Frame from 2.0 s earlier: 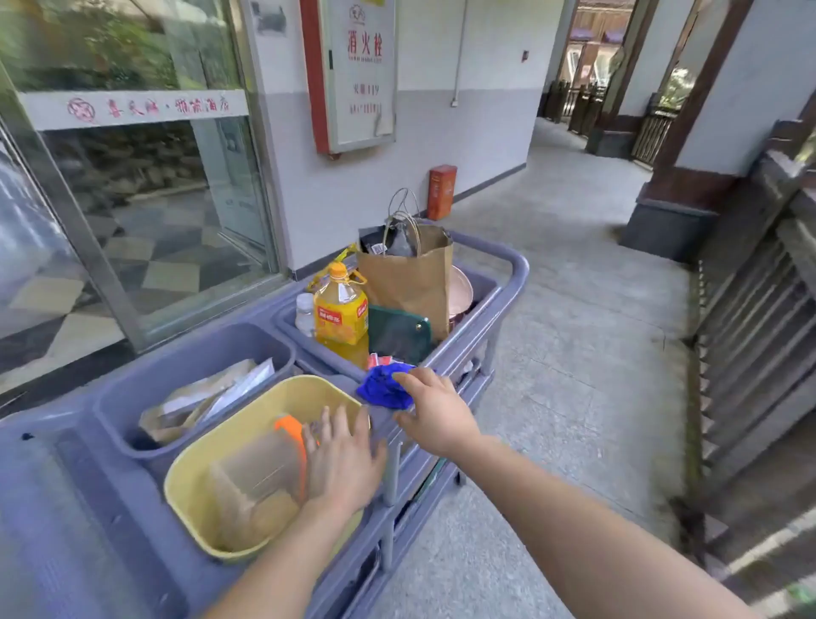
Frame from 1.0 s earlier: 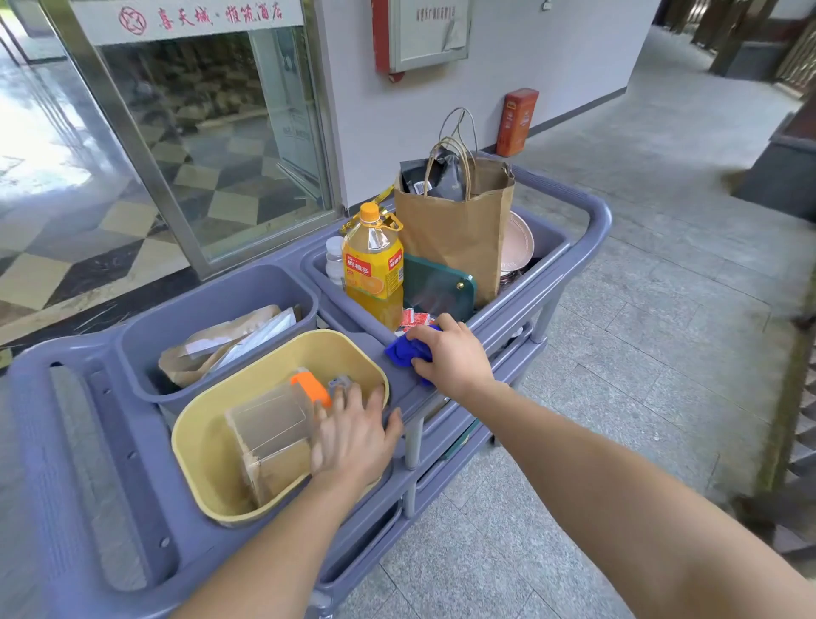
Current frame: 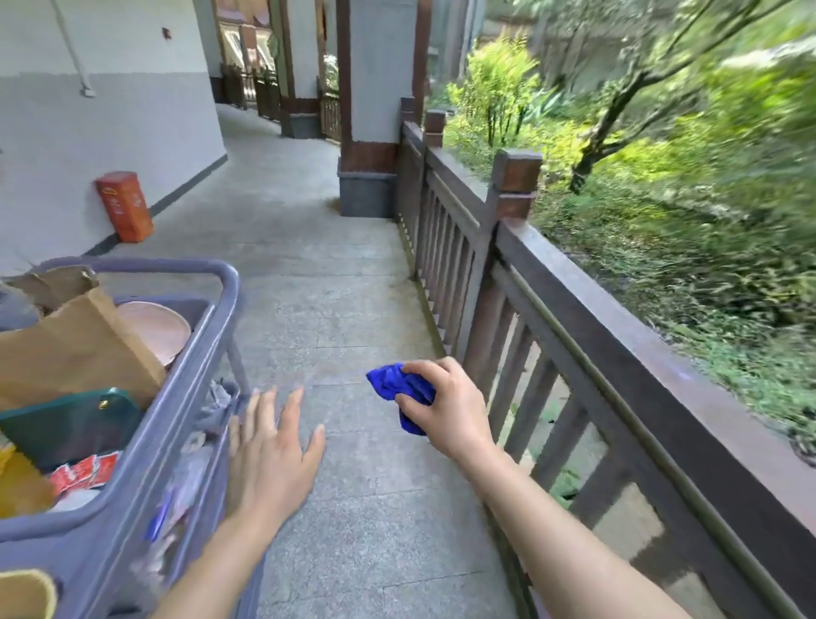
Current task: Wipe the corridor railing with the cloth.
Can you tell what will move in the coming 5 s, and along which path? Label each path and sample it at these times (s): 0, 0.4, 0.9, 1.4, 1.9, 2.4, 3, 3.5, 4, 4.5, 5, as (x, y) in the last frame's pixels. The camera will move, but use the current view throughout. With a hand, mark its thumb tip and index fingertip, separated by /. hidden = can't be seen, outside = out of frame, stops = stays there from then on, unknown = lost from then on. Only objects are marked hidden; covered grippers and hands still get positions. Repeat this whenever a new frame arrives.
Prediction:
blue cloth: (402, 389) (606, 358) outside outside outside outside (772, 435) (715, 392) (733, 391) (681, 355) (659, 344)
left hand: (318, 428)/(296, 398) (514, 379)/(496, 345) (718, 425)/(721, 393) (763, 470)/(772, 454) (748, 460)/(771, 442) (750, 462)/(772, 444) (650, 341)/(666, 333) (602, 307)/(612, 304) stops
right hand: (400, 397)/(403, 369) (601, 366)/(609, 343) outside outside outside (804, 505)/outside (746, 445)/(772, 435) (701, 406)/(714, 401) (726, 405)/(744, 399) (665, 368)/(679, 361) (649, 361)/(662, 355)

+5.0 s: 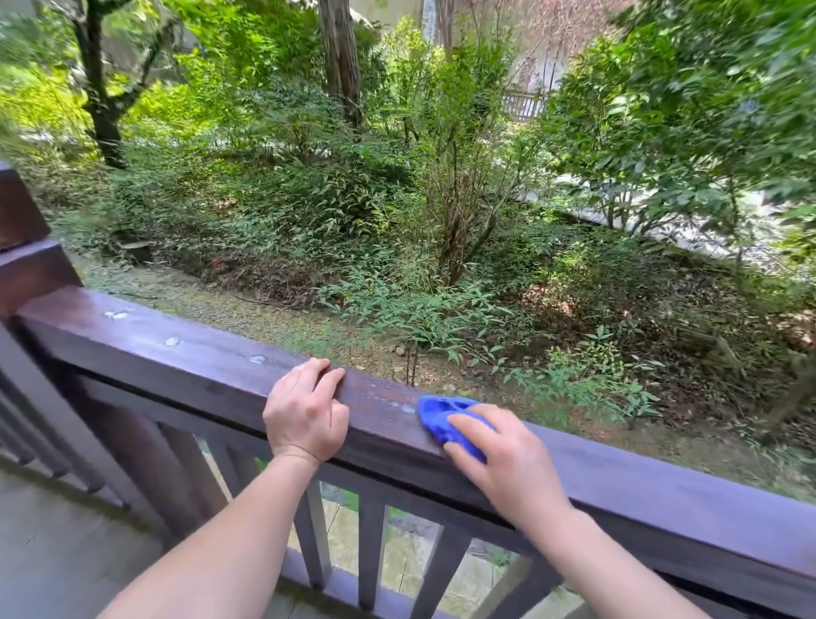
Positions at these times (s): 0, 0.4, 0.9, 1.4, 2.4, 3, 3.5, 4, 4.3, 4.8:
blue cloth: (450, 422) (404, 409) (375, 378) (336, 362) (292, 347) (221, 349) (204, 340) (219, 335) (178, 329) (188, 332)
left hand: (333, 401)/(338, 381) (333, 402)/(339, 380) (333, 401)/(341, 377) (325, 392)/(329, 371) (73, 305)/(85, 299) (68, 312)/(92, 302) stops
right hand: (454, 449)/(455, 426) (406, 430)/(409, 414) (372, 389)/(379, 379) (333, 378)/(333, 363) (286, 365)/(291, 346) (210, 374)/(216, 355) (201, 363)/(203, 342) (215, 349)/(224, 335) (169, 309)/(188, 294) (170, 351)/(183, 330)

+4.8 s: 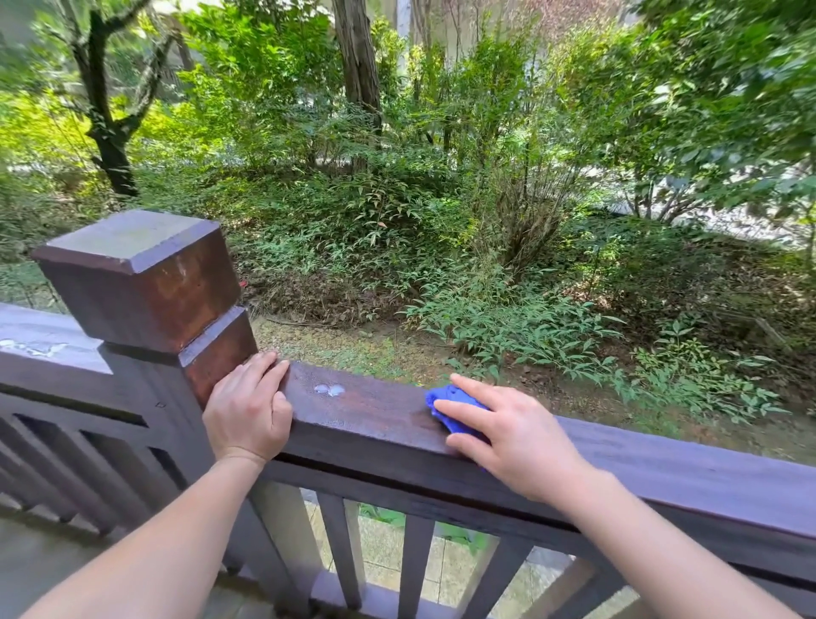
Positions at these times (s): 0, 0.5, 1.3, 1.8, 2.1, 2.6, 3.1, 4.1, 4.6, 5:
blue cloth: (454, 408) (415, 391) (363, 392) (337, 377) (349, 393) (357, 370) (271, 363) (249, 389) (365, 387) (231, 419)
left hand: (274, 390)/(282, 370) (275, 385)/(283, 369) (276, 382)/(284, 367) (275, 382)/(283, 368) (275, 386)/(283, 369) (278, 392)/(282, 367) (147, 243)/(150, 210) (154, 254)/(174, 235) (149, 248)/(172, 235) (151, 254)/(166, 242)
right hand: (450, 436)/(438, 405) (416, 388)/(416, 376) (370, 398)/(365, 386) (347, 383)/(343, 373) (360, 402)/(353, 391) (366, 378)/(365, 366) (271, 384)/(269, 377) (254, 409)/(252, 394) (369, 408)/(366, 387) (241, 443)/(228, 418)

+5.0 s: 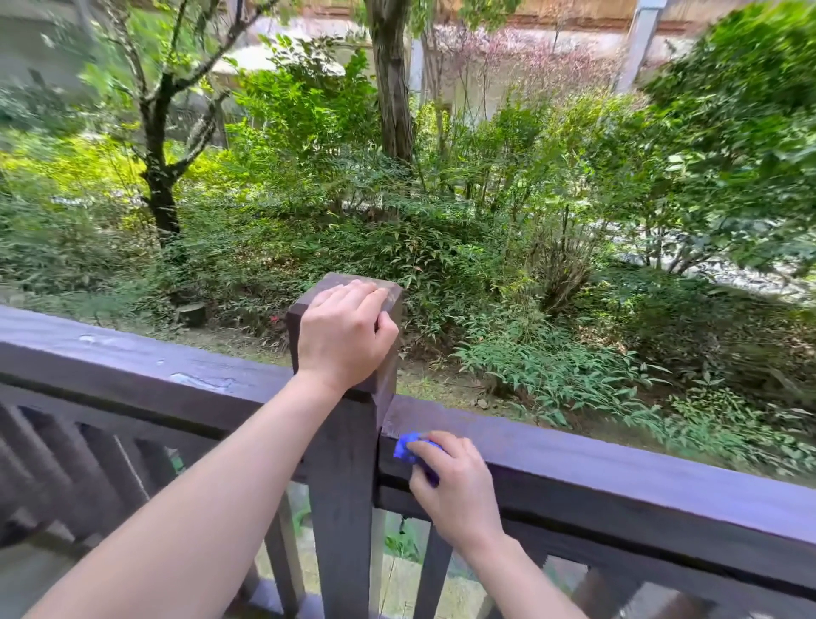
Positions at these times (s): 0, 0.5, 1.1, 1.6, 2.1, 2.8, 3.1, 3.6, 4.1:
blue cloth: (413, 452) (326, 499) (170, 390) (237, 364) (225, 364) (183, 364) (144, 350) (106, 343) (96, 337)
left hand: (376, 312)/(377, 302) (292, 376)/(303, 338) outside (54, 331)/(68, 324) (48, 335)/(70, 329) (45, 337)/(68, 329) stops
right hand: (424, 474)/(412, 451) (333, 513)/(316, 490) (172, 400)/(164, 383) (235, 376)/(239, 362) (222, 368)/(233, 359) (182, 376)/(189, 360) (134, 356)/(150, 342) (91, 356)/(112, 341) (92, 338)/(100, 327)

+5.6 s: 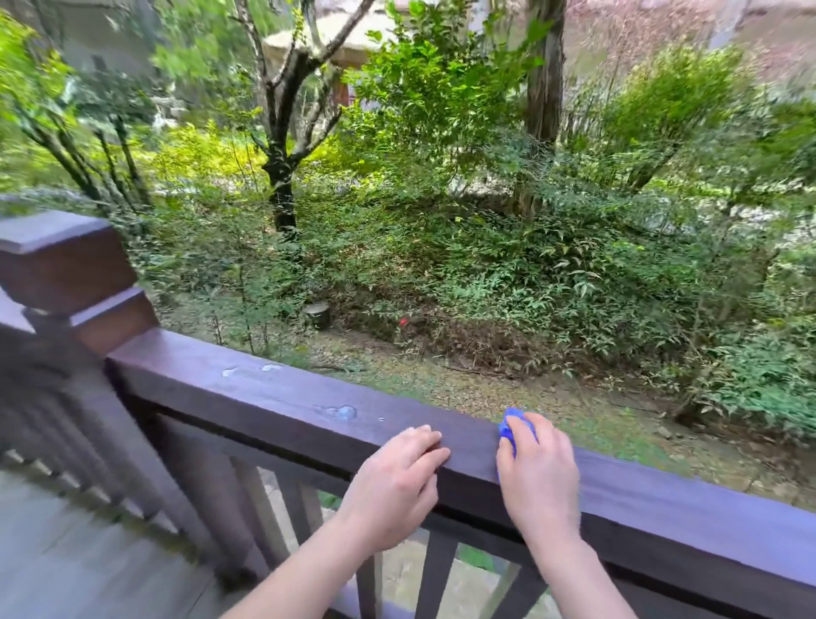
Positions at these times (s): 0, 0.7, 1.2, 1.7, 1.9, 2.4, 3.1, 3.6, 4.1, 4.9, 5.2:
blue cloth: (513, 426) (436, 417) (358, 439) (374, 424) (420, 408) (380, 394) (315, 398) (328, 403) (401, 407) (282, 375) (260, 375)
left hand: (427, 471)/(443, 452) (194, 344)/(201, 337) (195, 346)/(211, 344) (197, 347)/(211, 345) (196, 347)/(211, 345) (194, 347)/(209, 344) (192, 349)/(207, 343) (193, 349)/(207, 344) (195, 348)/(210, 348) (185, 348)/(205, 343) (190, 352)/(208, 347)
right hand: (509, 450)/(512, 429) (435, 432)/(436, 415) (360, 450)/(366, 433) (381, 440)/(379, 419) (425, 418)/(429, 405) (382, 410)/(385, 401) (320, 417)/(317, 409) (333, 424)/(330, 416) (405, 413)/(407, 405) (285, 381)/(285, 376) (261, 387)/(262, 384)

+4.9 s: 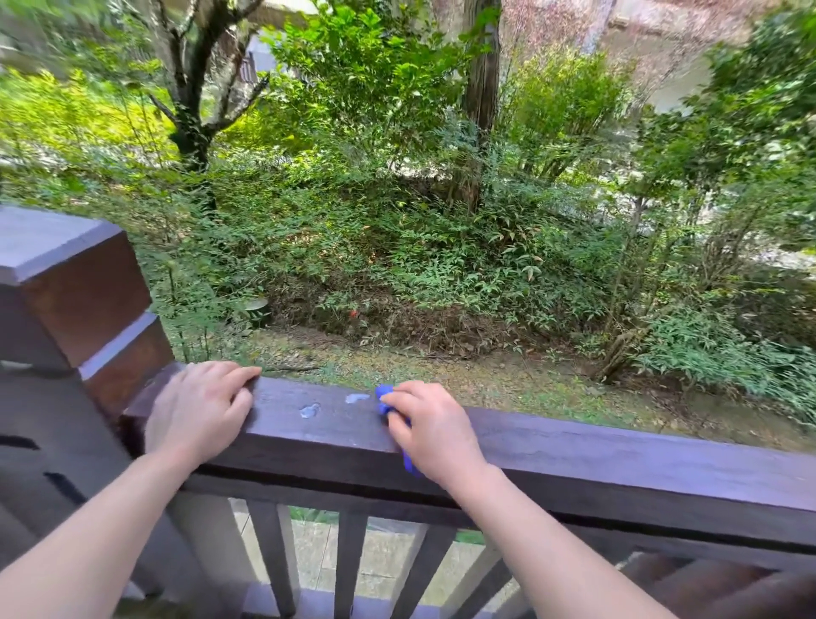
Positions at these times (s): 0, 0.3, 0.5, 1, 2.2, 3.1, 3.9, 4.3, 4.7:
blue cloth: (386, 406) (361, 410) (367, 379) (319, 422) (242, 410) (263, 418) (366, 422) (367, 430) (296, 414)
left hand: (243, 387)/(254, 376) (239, 390)/(249, 379) (238, 389)/(249, 378) (228, 393)/(236, 376) (216, 400)/(229, 379) (214, 402)/(227, 378) (213, 400)/(225, 380) (220, 401)/(229, 371) (216, 398)/(230, 365)
right hand: (396, 413)/(388, 407) (371, 425)/(365, 420) (372, 381)/(368, 376) (329, 446)/(320, 436) (245, 431)/(241, 417) (271, 429)/(270, 424) (373, 413)/(374, 410) (376, 438)/(373, 430) (293, 462)/(294, 463)

